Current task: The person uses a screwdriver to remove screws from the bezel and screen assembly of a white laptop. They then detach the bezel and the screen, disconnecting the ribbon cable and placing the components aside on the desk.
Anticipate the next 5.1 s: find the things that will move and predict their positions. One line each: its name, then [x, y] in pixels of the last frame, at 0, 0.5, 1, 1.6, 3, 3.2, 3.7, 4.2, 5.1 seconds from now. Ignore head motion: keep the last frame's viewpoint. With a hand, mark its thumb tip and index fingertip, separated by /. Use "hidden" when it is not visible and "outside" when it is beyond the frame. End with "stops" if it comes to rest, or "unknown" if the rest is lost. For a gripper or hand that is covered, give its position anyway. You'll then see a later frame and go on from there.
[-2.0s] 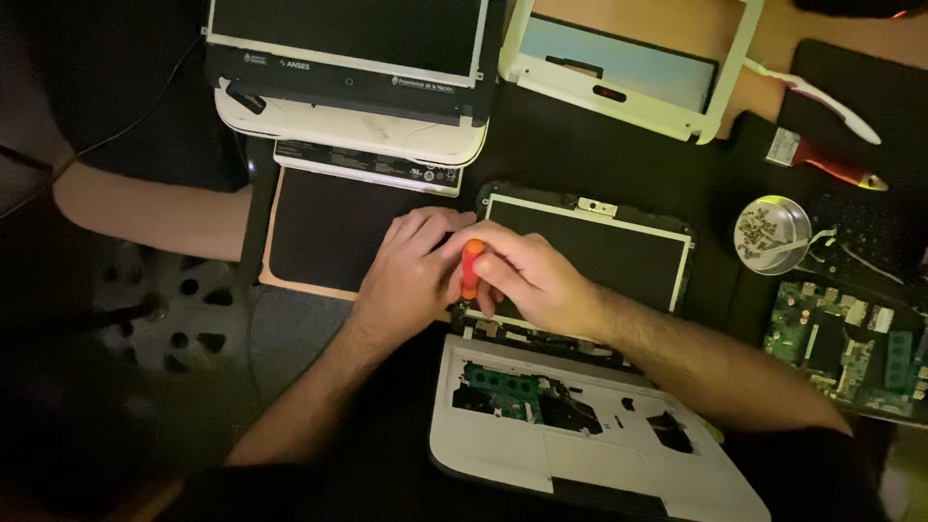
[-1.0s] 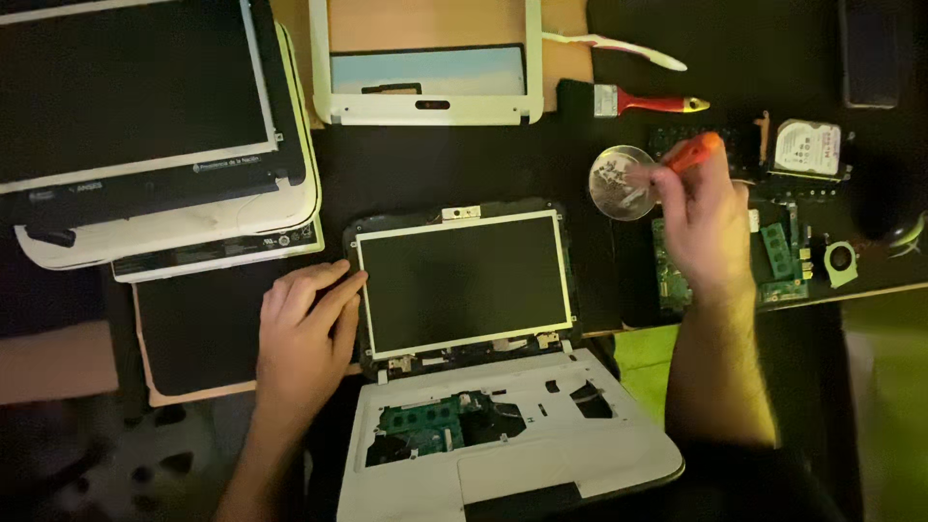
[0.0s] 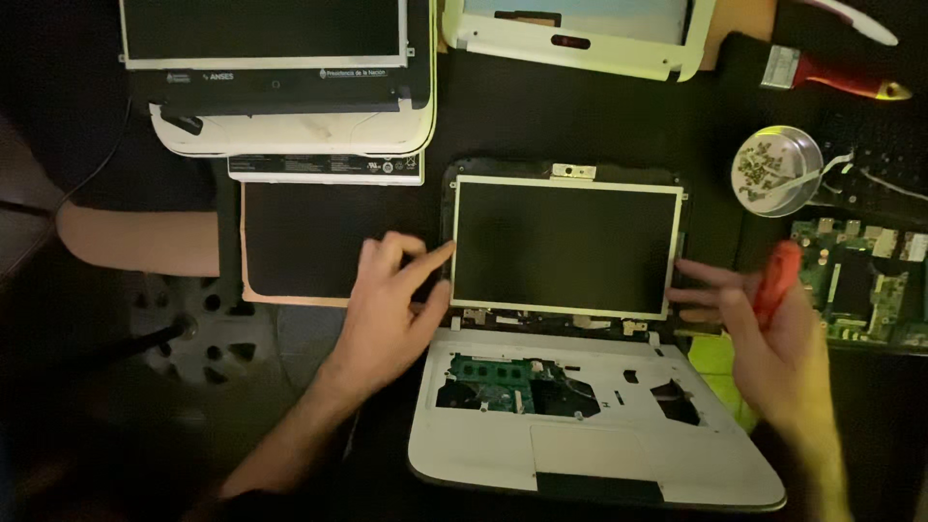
orange-handled screwdriver: [776, 284] [795, 310] [723, 314] [739, 308] [824, 327] [821, 365] [796, 360] [752, 321] [680, 300]
silver-edged LCD panel: [566, 248] [566, 248] [563, 246] [558, 256] [606, 331] [597, 369] [585, 384] [580, 386] [574, 390]
left hand: [445, 281]/[452, 240] [436, 327]/[449, 297] [448, 310]/[450, 301] [439, 310]/[448, 320] [458, 338]/[472, 326] [454, 349]/[476, 336] [450, 354]/[477, 339] [579, 326]/[585, 312] [599, 319]/[586, 323]
right hand: [722, 287]/[688, 283] [744, 320]/[755, 338] [677, 325]/[688, 308] [676, 323]/[681, 307] [713, 326]/[779, 347] [731, 376]/[781, 380] [711, 372]/[784, 381] [741, 340]/[733, 364] [639, 322]/[665, 300]

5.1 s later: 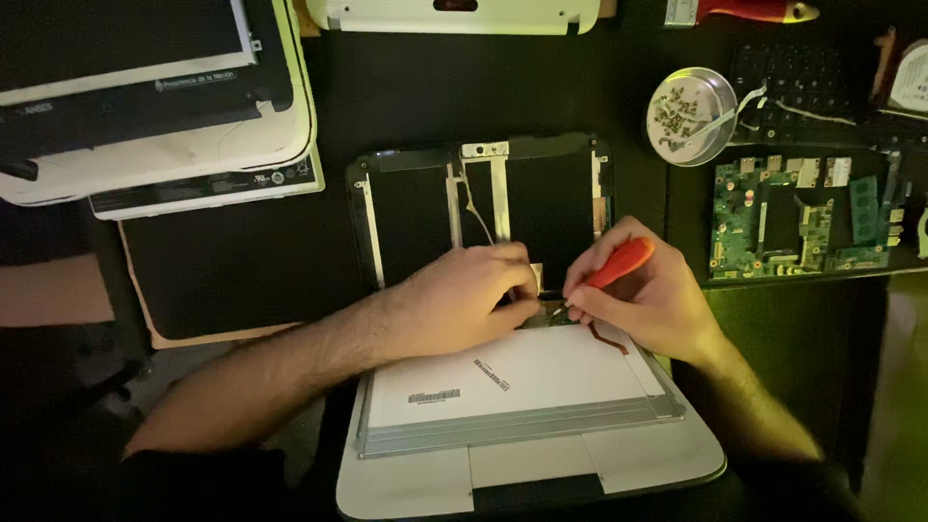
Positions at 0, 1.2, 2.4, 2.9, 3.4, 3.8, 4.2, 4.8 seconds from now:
orange-handled screwdriver: [609, 271] [615, 270] [697, 320] [694, 284] [697, 139] outside outside [645, 172]
silver-edged LCD panel: [513, 386] [510, 390] [523, 318] [512, 210] [527, 26] outside outside outside
left hand: [531, 306]/[520, 310] [540, 303]/[529, 302] [355, 335]/[370, 326] [392, 289]/[393, 234] [373, 142]/[383, 93] [408, 35]/outside [432, 44]/outside [396, 240]/[401, 215]
right hand: [572, 300]/[595, 273] [576, 289]/[604, 266] [643, 323]/[624, 313] [644, 279]/[638, 214] [654, 100]/[644, 122] outside outside [612, 156]/[609, 138]

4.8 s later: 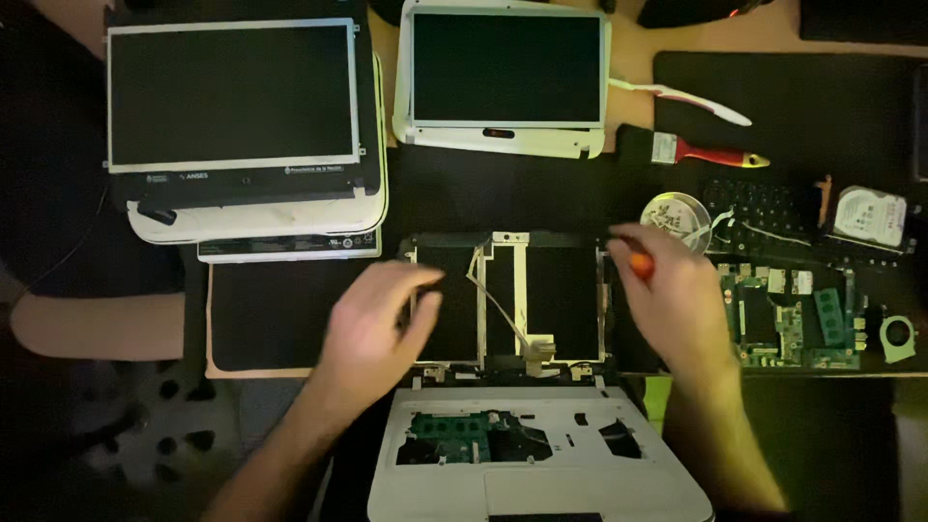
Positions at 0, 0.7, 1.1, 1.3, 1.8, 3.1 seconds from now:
orange-handled screwdriver: [639, 265] [697, 337] [691, 366] [700, 373] [716, 304] [729, 327]
white laptop with exposed internals: [509, 391] [514, 396] [521, 404] [524, 408] [539, 292] [543, 281]
left hand: [438, 300]/[445, 280] [417, 372]/[394, 307] [422, 391]/[404, 322] [426, 405]/[407, 324] [449, 310]/[412, 219] [398, 286]/[393, 218]
right hand: [613, 251]/[611, 237] [672, 312]/[644, 285] [668, 336]/[653, 297] [681, 344]/[667, 302] [709, 272]/[725, 230] [787, 320]/[741, 242]

